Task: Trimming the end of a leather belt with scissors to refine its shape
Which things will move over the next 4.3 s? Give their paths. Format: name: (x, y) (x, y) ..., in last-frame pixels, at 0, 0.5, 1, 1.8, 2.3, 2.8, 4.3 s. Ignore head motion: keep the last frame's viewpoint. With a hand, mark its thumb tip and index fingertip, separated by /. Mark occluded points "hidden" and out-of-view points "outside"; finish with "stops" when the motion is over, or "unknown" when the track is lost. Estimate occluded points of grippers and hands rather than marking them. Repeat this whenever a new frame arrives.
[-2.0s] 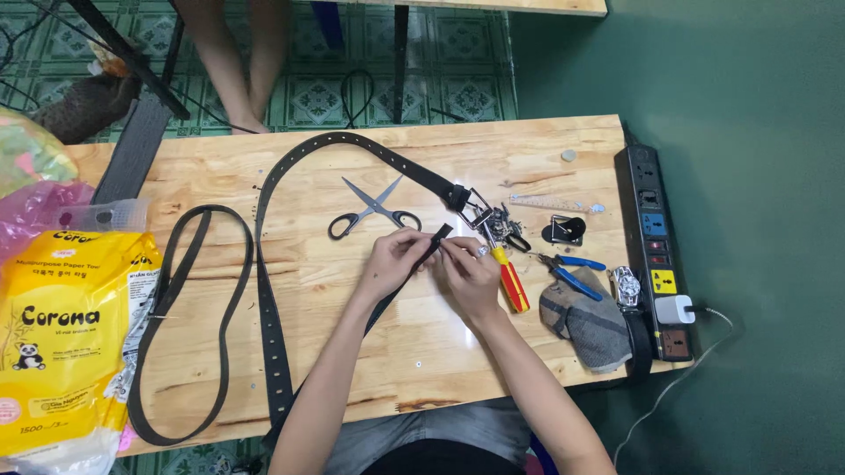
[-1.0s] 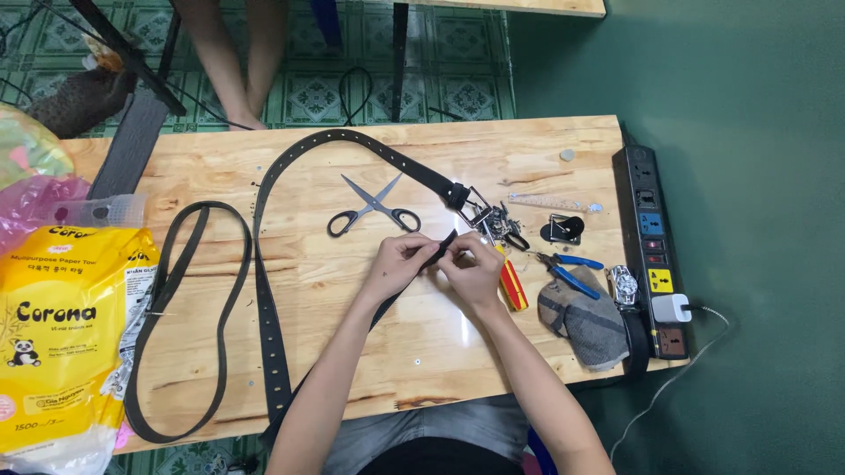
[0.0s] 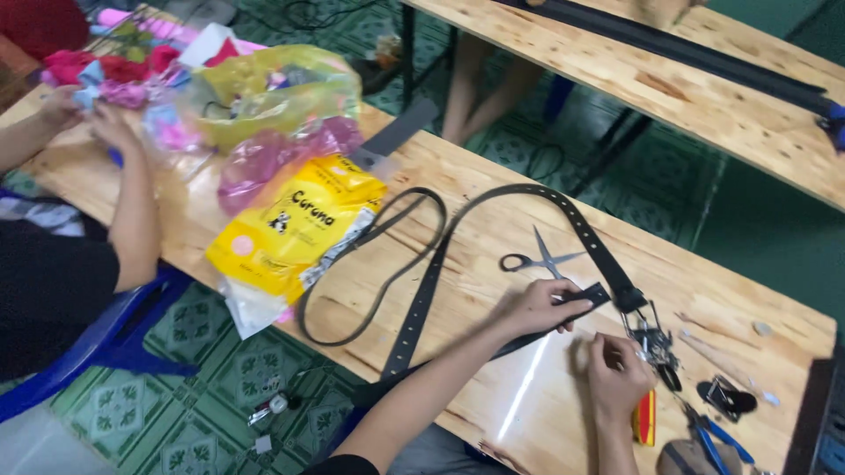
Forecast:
plain black leather belt strap: (518, 344) (513, 344) (512, 347) (517, 347) (512, 347) (516, 349) (526, 360)
left hand: (589, 304)/(584, 303) (586, 301)/(582, 305) (586, 305)/(582, 307) (586, 305)/(582, 307) (585, 303)/(581, 303) (590, 317)/(586, 312) (594, 324)/(604, 315)
right hand: (604, 334)/(600, 340) (605, 336)/(605, 334) (598, 334)/(600, 347) (591, 335)/(595, 347) (586, 336)/(592, 348) (594, 337)/(598, 348) (602, 355)/(637, 317)

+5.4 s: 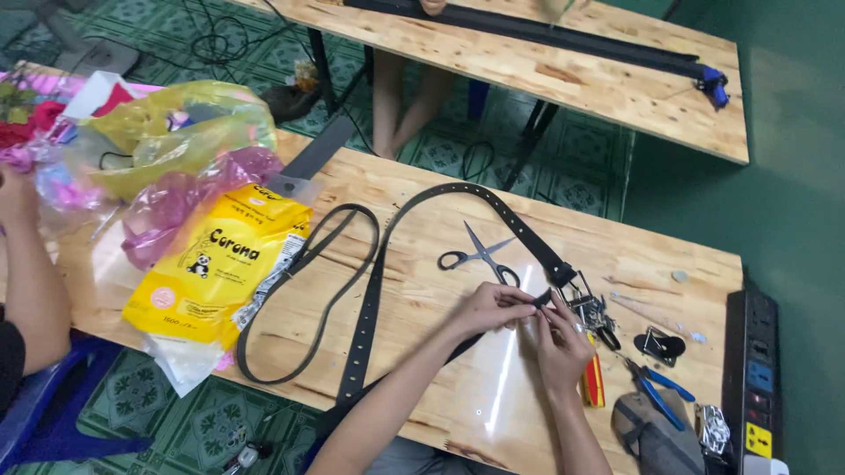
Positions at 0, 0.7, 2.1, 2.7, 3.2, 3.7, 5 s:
plain black leather belt strap: (463, 347) (454, 354) (401, 368) (389, 374) (387, 378) (382, 379) (387, 386)
left hand: (533, 310)/(535, 303) (524, 312)/(531, 311) (526, 314)/(530, 307) (527, 316)/(533, 310) (525, 318)/(529, 311) (524, 318)/(528, 312) (520, 325)/(520, 319)

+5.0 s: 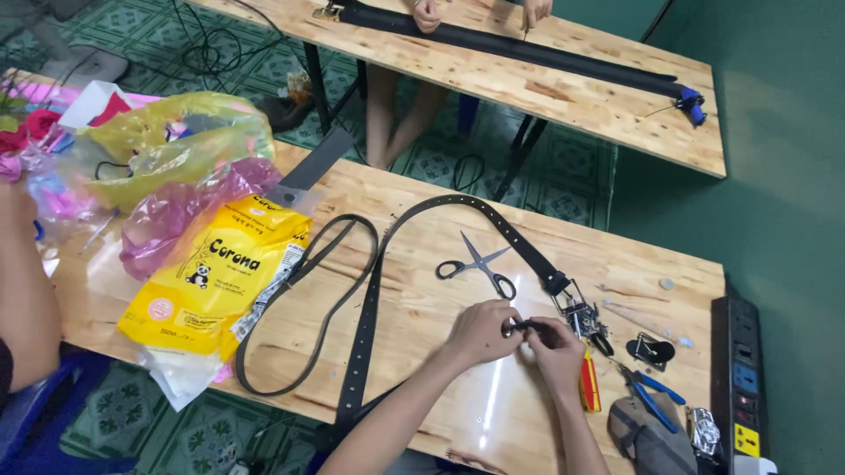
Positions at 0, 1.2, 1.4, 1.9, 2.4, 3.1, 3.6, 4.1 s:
plain black leather belt strap: (387, 395) (393, 390) (393, 391) (444, 366) (437, 369) (424, 378) (423, 380) (421, 386)
left hand: (518, 331)/(518, 326) (514, 330)/(518, 324) (522, 331)/(520, 323) (477, 225)/(459, 205) (461, 212)/(432, 184) (447, 229)/(410, 197) (451, 240)/(422, 201) (428, 156)/(389, 139)

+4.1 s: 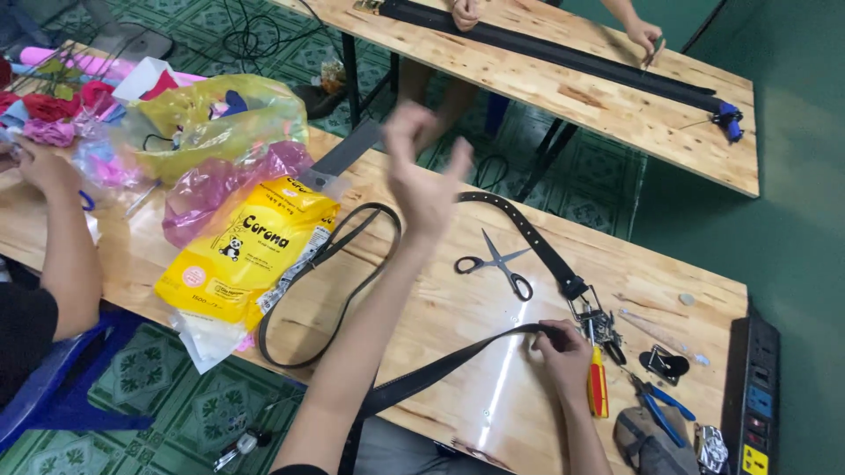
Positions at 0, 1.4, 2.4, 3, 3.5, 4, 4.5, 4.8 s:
plain black leather belt strap: (433, 372) (466, 356) (465, 357) (466, 358) (475, 359) (485, 376) (477, 379) (475, 380)
left hand: (466, 147)/(431, 127) (524, 330)/(531, 324) (524, 332)/(528, 326) (521, 330)/(526, 325) (535, 325)/(530, 323) (538, 326)/(538, 323) (529, 321)/(537, 318) (526, 324)/(535, 313)

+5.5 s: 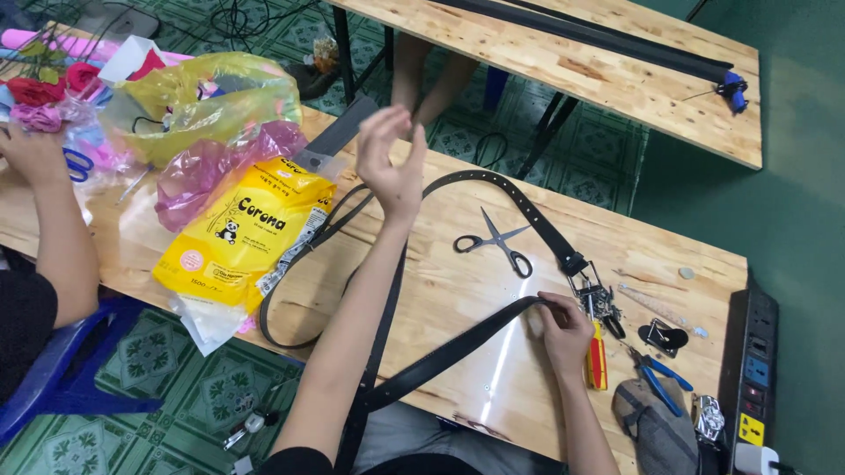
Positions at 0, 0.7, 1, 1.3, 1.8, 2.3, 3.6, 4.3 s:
red and yellow screwdriver: (597, 351) (597, 351) (597, 351) (597, 351) (597, 351) (597, 351) (599, 333) (588, 356)
left hand: (422, 124)/(409, 112) (529, 194)/(528, 167) (535, 306)/(534, 298) (525, 320)/(527, 305) (522, 314)/(525, 307) (525, 306)/(524, 302) (518, 299)/(524, 291) (517, 296)/(524, 290)
right hand: (538, 303)/(544, 298) (539, 308)/(544, 303) (546, 307)/(550, 305) (539, 310)/(541, 300) (520, 315)/(535, 292) (528, 313)/(533, 303) (593, 347)/(611, 336) (580, 371)/(596, 345)

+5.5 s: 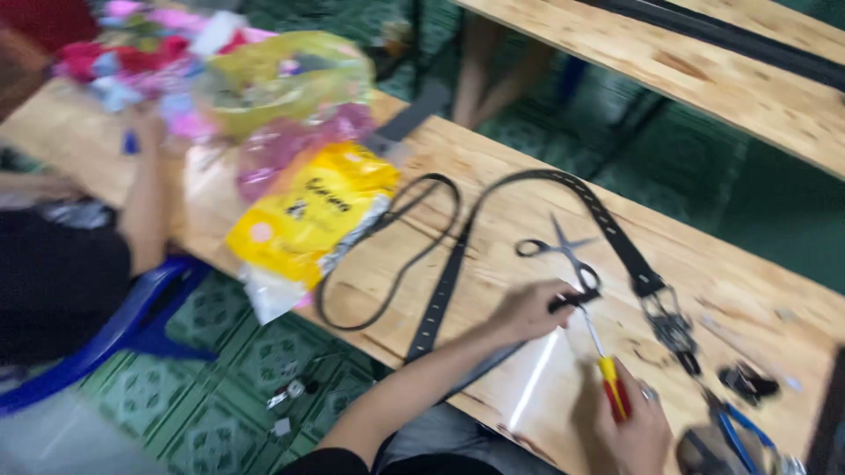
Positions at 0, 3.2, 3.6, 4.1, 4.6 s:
plain black leather belt strap: (491, 365) (490, 368) (497, 355) (513, 353) (514, 352)
red and yellow screwdriver: (610, 376) (647, 386) (695, 391) (674, 367) (667, 354)
left hand: (570, 310)/(579, 297) (575, 304)/(574, 301) (571, 298)/(567, 299) (585, 301)/(584, 307) (586, 299)/(584, 306)
right hand: (605, 390)/(619, 359) (628, 399)/(657, 373) (685, 400)/(703, 398) (654, 371)/(675, 370) (660, 356)/(681, 359)

